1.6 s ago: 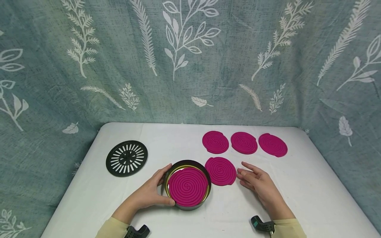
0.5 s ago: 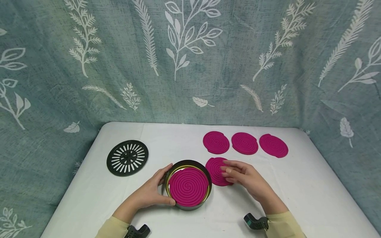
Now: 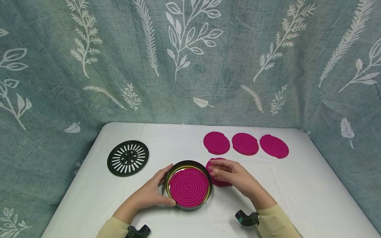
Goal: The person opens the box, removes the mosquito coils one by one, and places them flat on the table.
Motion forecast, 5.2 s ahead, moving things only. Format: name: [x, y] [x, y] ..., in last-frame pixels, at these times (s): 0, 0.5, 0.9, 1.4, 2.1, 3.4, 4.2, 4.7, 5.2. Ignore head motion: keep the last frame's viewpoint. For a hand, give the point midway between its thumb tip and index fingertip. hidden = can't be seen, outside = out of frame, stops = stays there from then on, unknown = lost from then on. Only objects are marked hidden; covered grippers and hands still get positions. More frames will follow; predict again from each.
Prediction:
right hand: [216, 165] [205, 168] [200, 170] [196, 171] [195, 170] [197, 164] [198, 168] [200, 171] [201, 171]

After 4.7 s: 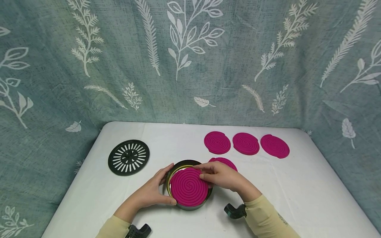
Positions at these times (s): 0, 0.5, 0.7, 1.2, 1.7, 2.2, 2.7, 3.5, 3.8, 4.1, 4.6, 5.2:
magenta spiral mosquito coil: [189, 186] [189, 187] [190, 185] [196, 178] [210, 172] [224, 172] [235, 174] [247, 173] [249, 172] [252, 171] stops
right hand: [201, 171] [202, 170] [203, 169] [211, 164] [225, 161] [240, 163] [251, 165] [263, 167] [266, 167] [269, 167] [273, 168] [274, 169]

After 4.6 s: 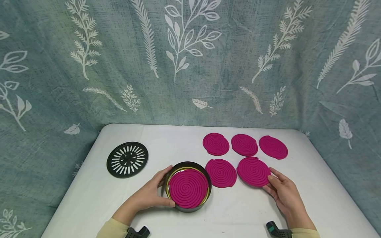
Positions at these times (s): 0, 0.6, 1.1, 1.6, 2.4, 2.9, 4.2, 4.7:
right hand: [271, 169] [272, 170] [273, 169] [276, 170] [276, 171] [276, 168] [236, 160] [221, 162]

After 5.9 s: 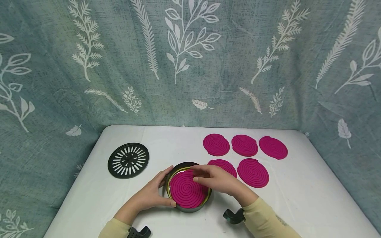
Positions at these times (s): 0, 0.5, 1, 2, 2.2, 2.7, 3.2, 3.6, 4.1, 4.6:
right hand: [196, 172] [193, 175] [192, 174] [194, 165] [194, 164] [195, 164] [196, 165] [198, 170] [199, 174] [202, 171]

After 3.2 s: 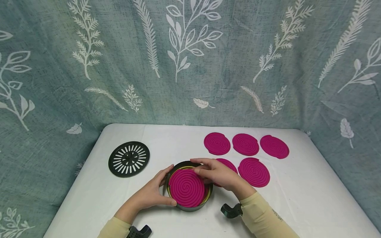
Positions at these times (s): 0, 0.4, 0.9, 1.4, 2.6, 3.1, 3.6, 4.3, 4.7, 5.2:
magenta spiral mosquito coil: [187, 188] [187, 188] [187, 188] [189, 185] [207, 174] [219, 172] [233, 170] [256, 167] [264, 167] [271, 167]
right hand: [197, 165] [199, 169] [200, 173] [203, 171] [223, 165] [236, 164] [249, 164] [271, 164] [279, 164] [287, 165]

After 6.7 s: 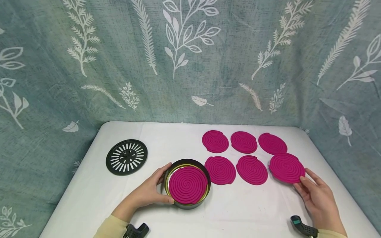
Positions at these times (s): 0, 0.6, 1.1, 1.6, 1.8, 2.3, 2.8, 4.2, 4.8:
right hand: [303, 170] [304, 173] [305, 176] [308, 178] [309, 178] [308, 178] [309, 176] [251, 156] [226, 155]

